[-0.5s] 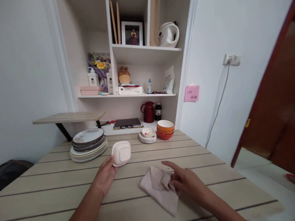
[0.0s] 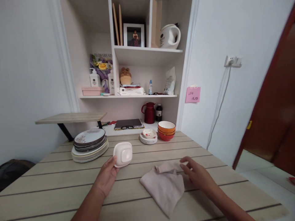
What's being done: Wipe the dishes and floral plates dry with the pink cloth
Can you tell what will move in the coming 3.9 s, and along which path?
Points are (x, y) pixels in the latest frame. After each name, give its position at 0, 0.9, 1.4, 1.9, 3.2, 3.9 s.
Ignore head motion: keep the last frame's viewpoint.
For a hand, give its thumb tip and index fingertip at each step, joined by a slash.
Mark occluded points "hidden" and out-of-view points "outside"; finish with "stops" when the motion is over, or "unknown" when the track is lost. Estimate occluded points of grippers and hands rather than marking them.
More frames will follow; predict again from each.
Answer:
small square pink-rimmed dish: (123, 154) (123, 155) (124, 155) (124, 156) (126, 156) (129, 160)
pink cloth: (164, 187) (161, 185) (162, 184) (157, 189) (157, 161) (131, 152)
left hand: (118, 157)/(119, 153) (119, 157)/(121, 153) (119, 157)/(120, 154) (119, 158)/(121, 154) (121, 159)/(125, 156) (126, 158)/(129, 154)
right hand: (181, 166)/(180, 162) (172, 167)/(167, 165) (171, 168)/(172, 166) (168, 210)/(155, 184) (160, 160)/(158, 161) (136, 151)/(131, 147)

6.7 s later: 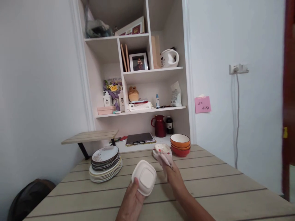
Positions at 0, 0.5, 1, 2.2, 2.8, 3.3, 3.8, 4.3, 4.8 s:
small square pink-rimmed dish: (144, 177) (143, 178) (134, 175) (140, 178) (148, 185) (145, 180) (136, 176) (135, 175) (136, 172)
pink cloth: (149, 173) (153, 167) (138, 193) (151, 173) (147, 177) (155, 168) (146, 185) (152, 187) (155, 213)
left hand: (137, 177)/(143, 170) (137, 176)/(141, 168) (130, 175)/(138, 173) (137, 176)/(141, 169) (148, 183)/(151, 176) (138, 177)/(141, 168) (132, 174)/(135, 169) (133, 174)/(136, 169) (139, 178)/(140, 172)

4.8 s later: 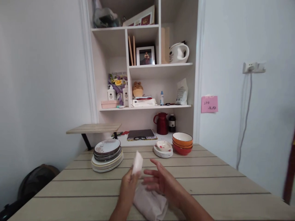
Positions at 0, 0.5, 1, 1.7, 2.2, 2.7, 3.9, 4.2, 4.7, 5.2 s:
small square pink-rimmed dish: (137, 165) (155, 170) (166, 162) (161, 168) (156, 171) (161, 170) (156, 175) (150, 178) (158, 179) (156, 176)
pink cloth: (151, 203) (151, 203) (153, 203) (140, 206) (140, 174) (160, 178) (158, 188) (158, 190) (159, 192) (158, 188)
left hand: (140, 171)/(140, 165) (151, 183)/(158, 171) (145, 206)/(152, 201) (135, 196)/(130, 188) (136, 184)/(138, 185) (161, 205)/(165, 181) (157, 187)/(162, 183) (158, 188)/(163, 183) (161, 195)/(162, 192) (156, 187)/(161, 180)
right hand: (156, 162)/(150, 160) (158, 168)/(154, 164) (168, 166)/(168, 155) (163, 172)/(160, 162) (158, 170)/(156, 165) (166, 158)/(159, 162) (159, 163)/(155, 163) (153, 171)/(150, 163) (157, 169)/(153, 166) (158, 163)/(154, 165)

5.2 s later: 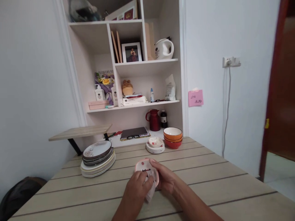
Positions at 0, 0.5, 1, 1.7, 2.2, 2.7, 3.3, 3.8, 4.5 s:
small square pink-rimmed dish: (147, 174) (147, 169) (147, 176) (141, 176) (141, 174) (143, 176) (139, 174) (149, 177) (144, 173)
pink cloth: (150, 185) (155, 182) (151, 190) (149, 188) (147, 188) (149, 189) (147, 187) (152, 192) (150, 187)
left hand: (148, 185)/(152, 177) (154, 182)/(158, 172) (152, 190)/(154, 186) (149, 186)/(153, 180) (146, 186)/(149, 180) (150, 190)/(154, 181) (144, 184)/(149, 176) (154, 190)/(155, 187) (150, 188)/(155, 179)
right hand: (149, 160)/(146, 164) (151, 159)/(145, 161) (149, 162)/(143, 158) (144, 165)/(142, 167) (148, 162)/(140, 164) (145, 165)/(142, 164) (145, 167)/(139, 161) (150, 161)/(143, 164) (147, 163)/(143, 160)

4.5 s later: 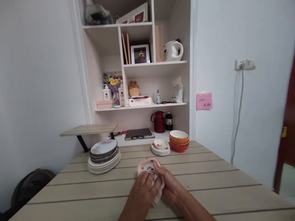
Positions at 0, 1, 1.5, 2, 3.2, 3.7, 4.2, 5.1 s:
small square pink-rimmed dish: (150, 174) (149, 172) (152, 175) (151, 176) (155, 181) (145, 170) (153, 174) (149, 172)
pink cloth: (156, 188) (152, 191) (154, 192) (155, 196) (157, 203) (153, 190) (158, 195) (155, 193)
left hand: (155, 189)/(161, 181) (151, 191)/(156, 188) (150, 192)/(157, 179) (158, 194)/(163, 184) (159, 193)/(161, 192) (149, 184)/(154, 177) (157, 191)/(163, 184) (154, 186)/(159, 180)
right hand: (154, 163)/(149, 161) (153, 164)/(149, 158) (153, 163)/(148, 161) (153, 163)/(147, 162) (154, 166)/(150, 170) (157, 168)/(149, 154) (156, 160)/(151, 161) (153, 162)/(148, 163)

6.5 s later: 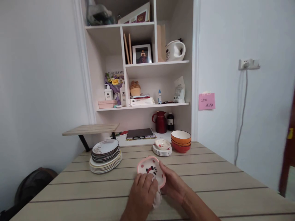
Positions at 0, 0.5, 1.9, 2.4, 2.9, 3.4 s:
small square pink-rimmed dish: (151, 173) (148, 172) (150, 173) (155, 174) (148, 172) (159, 179)
pink cloth: (156, 193) (156, 193) (158, 192) (160, 194) (156, 191) (162, 200)
left hand: (154, 186)/(157, 182) (153, 186)/(156, 178) (155, 186)/(159, 180) (161, 190)/(165, 184) (153, 183)/(157, 178) (164, 195)/(166, 189)
right hand: (158, 162)/(150, 160) (152, 168)/(150, 158) (159, 164)/(150, 160) (158, 159)/(154, 167) (155, 166)/(149, 167) (158, 166)/(154, 167)

